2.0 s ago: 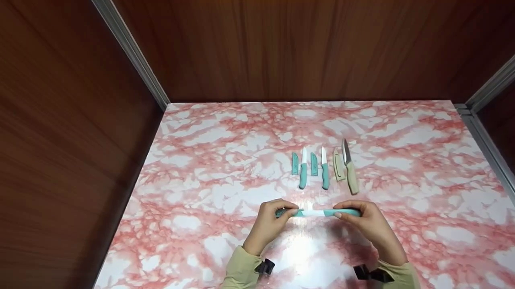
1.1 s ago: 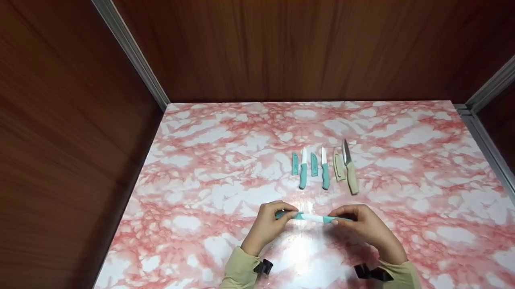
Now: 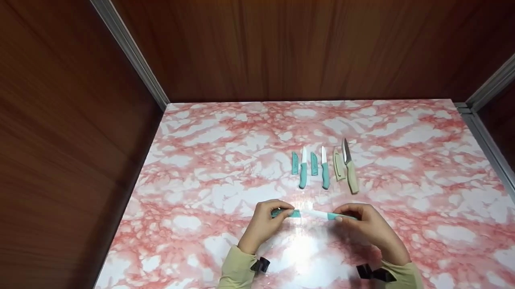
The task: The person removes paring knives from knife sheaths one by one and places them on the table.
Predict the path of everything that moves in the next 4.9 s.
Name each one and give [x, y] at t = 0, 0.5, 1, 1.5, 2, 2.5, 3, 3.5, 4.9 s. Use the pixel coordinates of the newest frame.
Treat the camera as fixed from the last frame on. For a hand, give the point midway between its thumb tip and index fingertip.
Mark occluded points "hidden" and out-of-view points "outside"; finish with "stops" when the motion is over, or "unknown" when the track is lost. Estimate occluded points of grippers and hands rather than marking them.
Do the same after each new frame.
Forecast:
teal paring knife with white blade: [332, 216] [334, 214] [339, 206] [337, 205] [327, 209] [320, 208] [315, 209] [312, 208] [293, 192]
teal knife sheath: [286, 214] [285, 210] [286, 210] [287, 212] [287, 211] [285, 210] [284, 208] [284, 208] [278, 194]
left hand: [298, 208] [295, 205] [295, 209] [295, 210] [296, 210] [295, 209] [292, 205] [289, 201] [282, 186]
right hand: [338, 214] [338, 211] [343, 203] [339, 203] [330, 205] [323, 205] [318, 207] [315, 206] [297, 190]

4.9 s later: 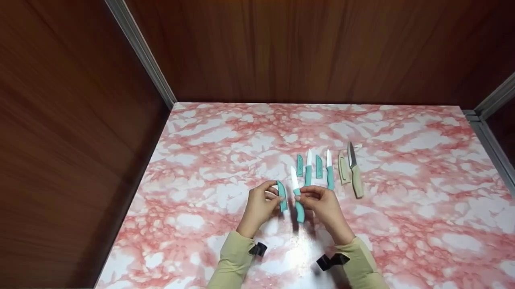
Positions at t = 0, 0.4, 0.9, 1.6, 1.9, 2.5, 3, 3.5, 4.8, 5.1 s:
teal paring knife with white blade: [298, 194] [296, 188] [294, 180] [290, 173] [289, 171] [286, 170] stops
teal knife sheath: [282, 196] [280, 192] [277, 186] [275, 176] [275, 174] [275, 171] stops
left hand: [286, 188] [283, 183] [281, 177] [278, 167] [279, 166] [278, 164] [278, 164] [277, 164] stops
right hand: [302, 192] [300, 186] [298, 177] [294, 170] [293, 167] [291, 165] stops

